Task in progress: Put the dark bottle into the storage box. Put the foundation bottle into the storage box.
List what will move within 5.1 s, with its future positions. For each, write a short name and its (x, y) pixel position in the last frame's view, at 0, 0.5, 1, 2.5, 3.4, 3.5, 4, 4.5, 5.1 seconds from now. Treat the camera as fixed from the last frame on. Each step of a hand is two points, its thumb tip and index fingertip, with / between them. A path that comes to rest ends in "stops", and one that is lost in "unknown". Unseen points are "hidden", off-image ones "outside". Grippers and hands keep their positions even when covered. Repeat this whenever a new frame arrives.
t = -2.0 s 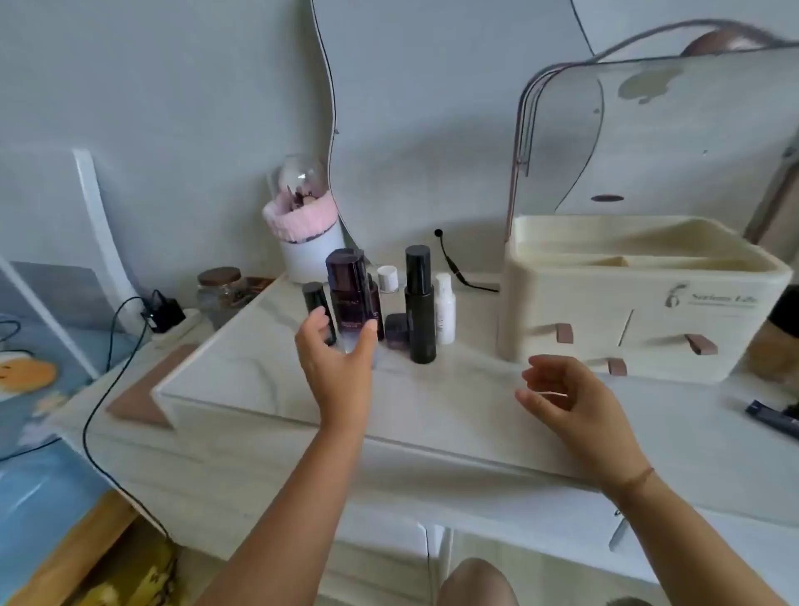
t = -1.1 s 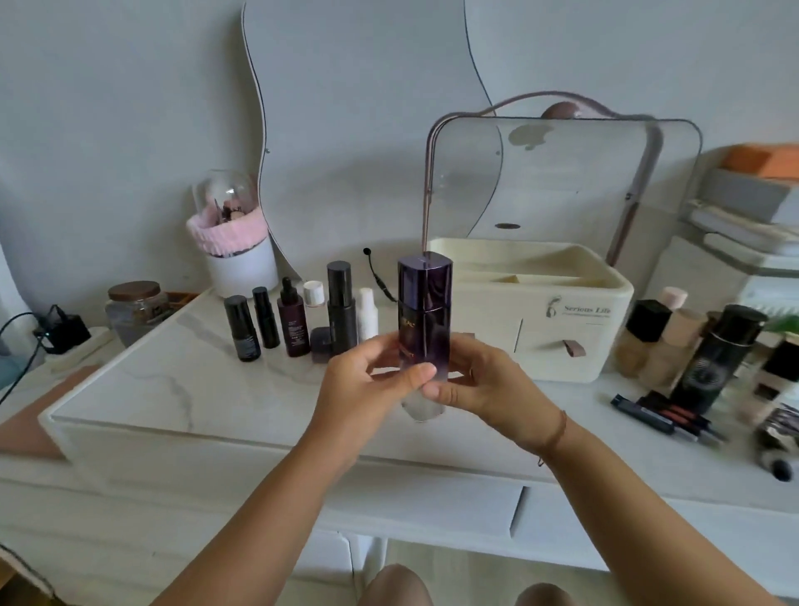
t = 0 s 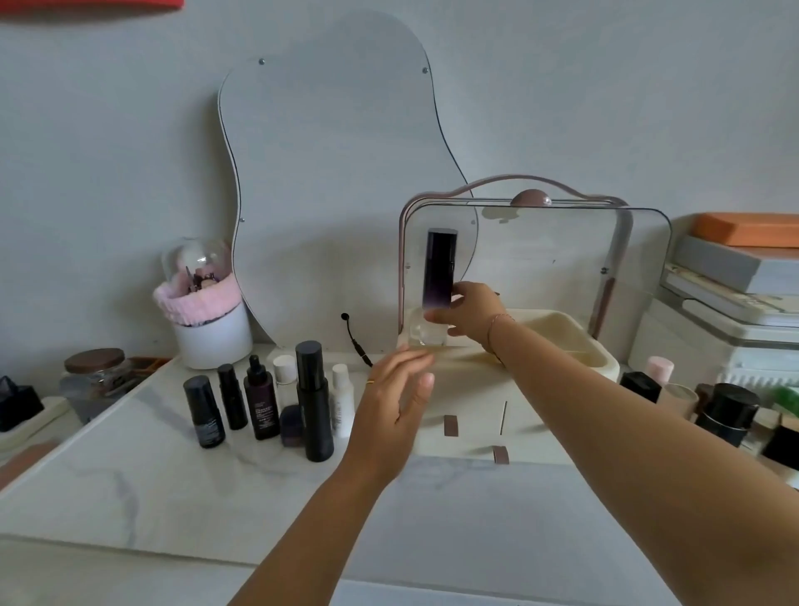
tall black spray bottle: (315, 401) (315, 401) (316, 397) (455, 286) stops
black bottle with round emblem: (724, 419) (724, 419) (724, 419) (724, 419) (724, 419) (724, 419) (752, 420) (518, 286) (479, 292)
left hand: (427, 373)/(434, 355) (426, 381)/(421, 349) (333, 404)/(316, 386) (429, 379)/(432, 355) (465, 381)/(465, 362) (467, 379)/(467, 361) stops
right hand: (425, 315)/(437, 298) (415, 318)/(438, 300) (410, 441)/(408, 422) (445, 323)/(456, 311) (746, 461)/(786, 444) (731, 429)/(774, 398) (738, 384)/(755, 351) (509, 274)/(526, 239) (475, 318)/(489, 316)

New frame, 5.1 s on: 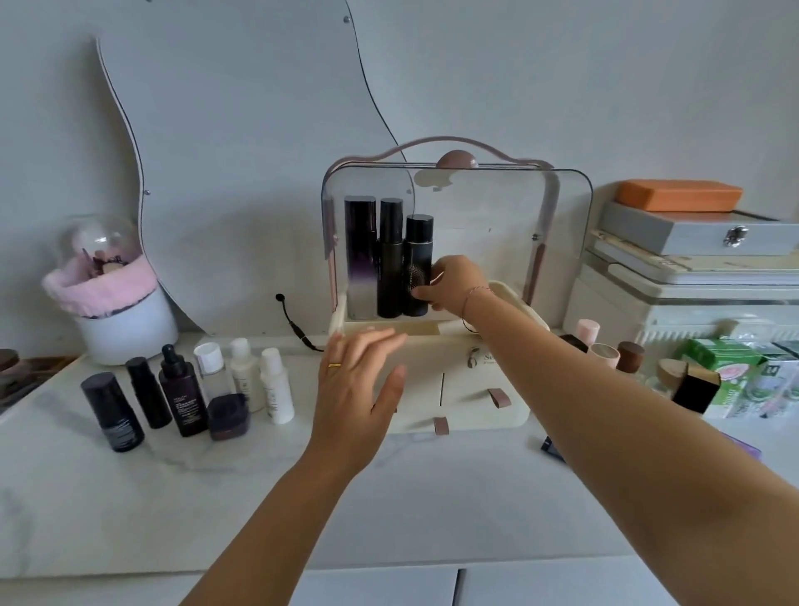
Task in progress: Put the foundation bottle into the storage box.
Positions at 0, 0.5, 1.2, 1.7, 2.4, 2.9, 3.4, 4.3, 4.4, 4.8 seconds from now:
foundation bottle with black and gold cap: (693, 396) (693, 396) (685, 411) (586, 287) (443, 269) stops
slim beige foundation bottle: (603, 357) (603, 357) (603, 357) (603, 357) (603, 357) (603, 357) (603, 357) (474, 259) (475, 262) (463, 271)
right hand: (414, 292)/(429, 289) (558, 315)/(570, 298) (673, 405)/(698, 384) (565, 299)/(597, 245) (447, 292)/(448, 281) (455, 290)/(455, 302) (597, 371)/(629, 358) (462, 257)/(470, 249) (463, 261)/(471, 253) (470, 291)/(470, 292)

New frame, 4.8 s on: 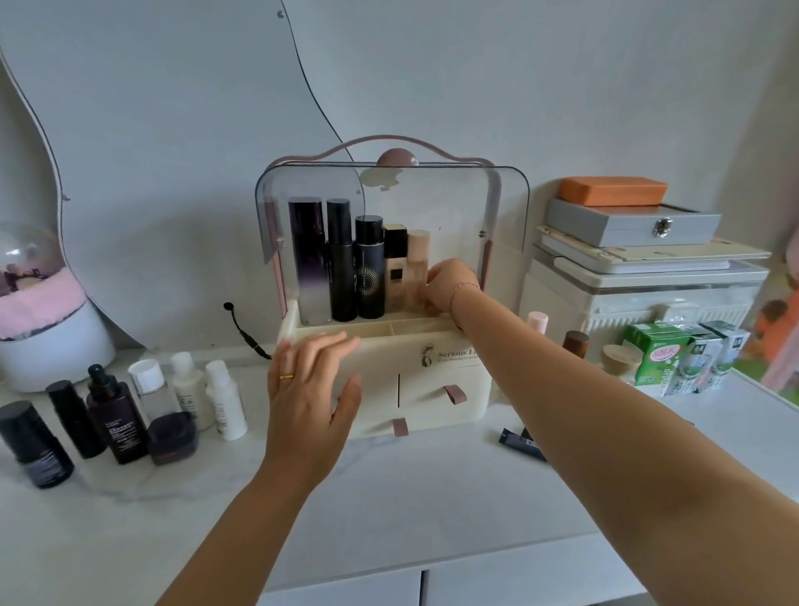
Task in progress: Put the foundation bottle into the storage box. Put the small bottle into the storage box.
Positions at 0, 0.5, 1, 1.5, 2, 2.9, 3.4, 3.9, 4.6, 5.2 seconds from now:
square foundation bottle with black cap: (520, 372) (520, 372) (519, 362) (513, 283) (426, 282) (446, 277) stops
left hand: (353, 368)/(356, 337) (353, 370)/(354, 337) (354, 373)/(354, 340) (351, 369)/(353, 342) (386, 312)/(386, 301) (450, 316)/(427, 291) (442, 315)/(434, 296) (435, 312)/(438, 294) (402, 327)/(393, 312) (131, 442)/(90, 421)
right hand: (424, 289)/(424, 290) (482, 300)/(488, 281) (508, 357)/(527, 355) (499, 289)/(518, 265) (428, 284)/(431, 267) (447, 302)/(437, 309) (456, 311)/(441, 313) (449, 316)/(439, 317) (419, 323)/(413, 321) (329, 543)/(310, 504)

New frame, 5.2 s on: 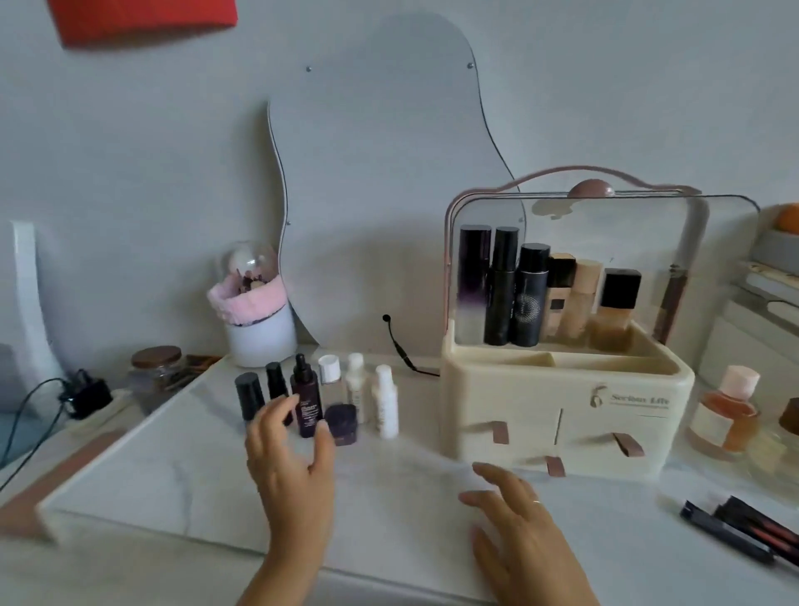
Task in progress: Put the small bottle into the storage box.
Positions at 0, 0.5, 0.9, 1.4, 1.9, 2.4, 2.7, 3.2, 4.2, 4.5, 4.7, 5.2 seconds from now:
short dark bottle with wide cap: (251, 397) (253, 406) (271, 426) (480, 353) (472, 332) (466, 328) stops
dark purple dropper bottle: (306, 396) (306, 396) (306, 396) (306, 396) (306, 396) (306, 396) (305, 393) (334, 396) (479, 296) (475, 294) (470, 292) (469, 288)
left hand: (320, 422)/(297, 398) (273, 419)/(257, 402) (285, 434)/(279, 418) (492, 385)/(479, 351) (457, 380)/(446, 346) (311, 399)/(284, 389) (318, 395)/(307, 382) (351, 397)/(333, 366) (465, 347)/(444, 325) (463, 350)/(441, 329) (421, 361)/(417, 339) (295, 397)/(270, 380)
right hand: (473, 566)/(459, 520) (455, 534)/(443, 512) (458, 540)/(444, 515) (466, 399)/(462, 363) (460, 348)/(469, 338) (486, 384)/(478, 371) (471, 492)/(459, 487) (450, 484)/(440, 472) (469, 319)/(478, 318) (470, 331)/(476, 328) (472, 337)/(482, 324) (516, 318)/(519, 303)

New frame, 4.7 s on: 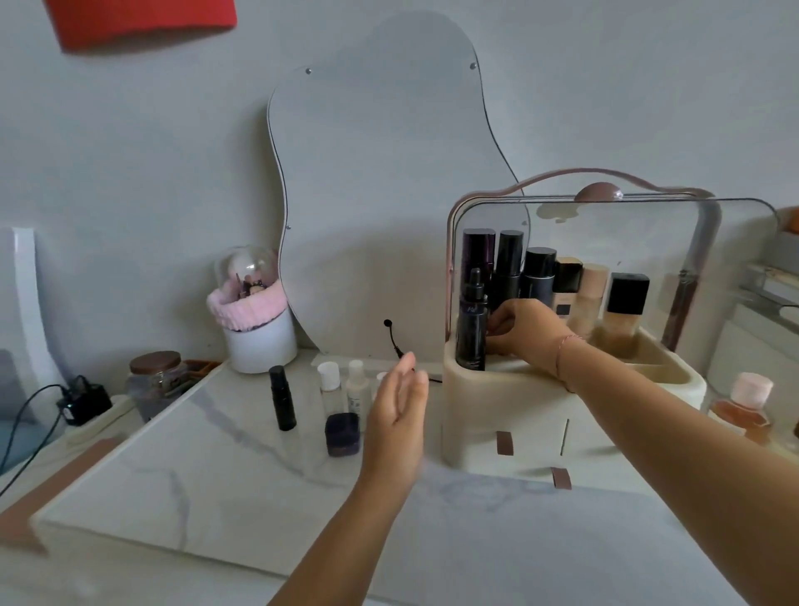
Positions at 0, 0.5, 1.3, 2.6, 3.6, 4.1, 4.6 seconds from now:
small slim black bottle: (282, 399) (282, 396) (462, 373) (498, 316) stops
amber perfume bottle with pink cap: (740, 411) (740, 411) (740, 411) (740, 411) (734, 423) (780, 408) (581, 306)
left hand: (424, 370)/(420, 346) (295, 404)/(271, 386) (487, 400)/(473, 375) (474, 379)/(446, 341) (496, 405)/(487, 366) (487, 410)/(487, 367) (505, 404)/(494, 369)
right hand: (477, 343)/(487, 330) (522, 325)/(525, 309) (462, 428)/(459, 389) (502, 331)/(506, 324) (708, 426)/(717, 392) (768, 409)/(774, 361) (571, 305)/(593, 270)

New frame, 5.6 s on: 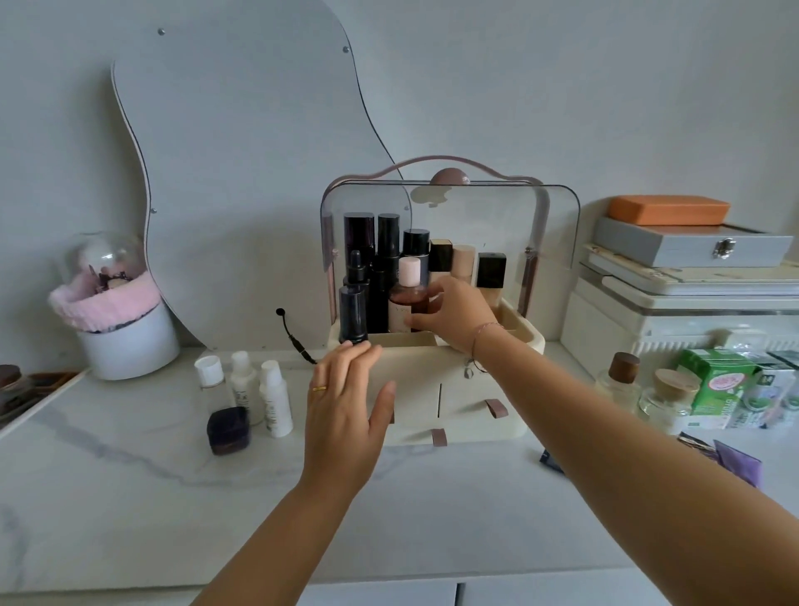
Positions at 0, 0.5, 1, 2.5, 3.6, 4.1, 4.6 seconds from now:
clear perfume bottle with brown cap: (618, 381) (618, 381) (588, 394) (449, 299) stops
round glass bottle with wooden lid: (667, 401) (667, 401) (667, 401) (667, 401) (638, 355) (494, 286) (488, 302)
right hand: (405, 317)/(416, 307) (598, 359)/(630, 337) (564, 391)/(592, 366) (447, 307)/(467, 278) (593, 366)/(621, 335) (472, 294)/(494, 277) (471, 311)/(495, 291)

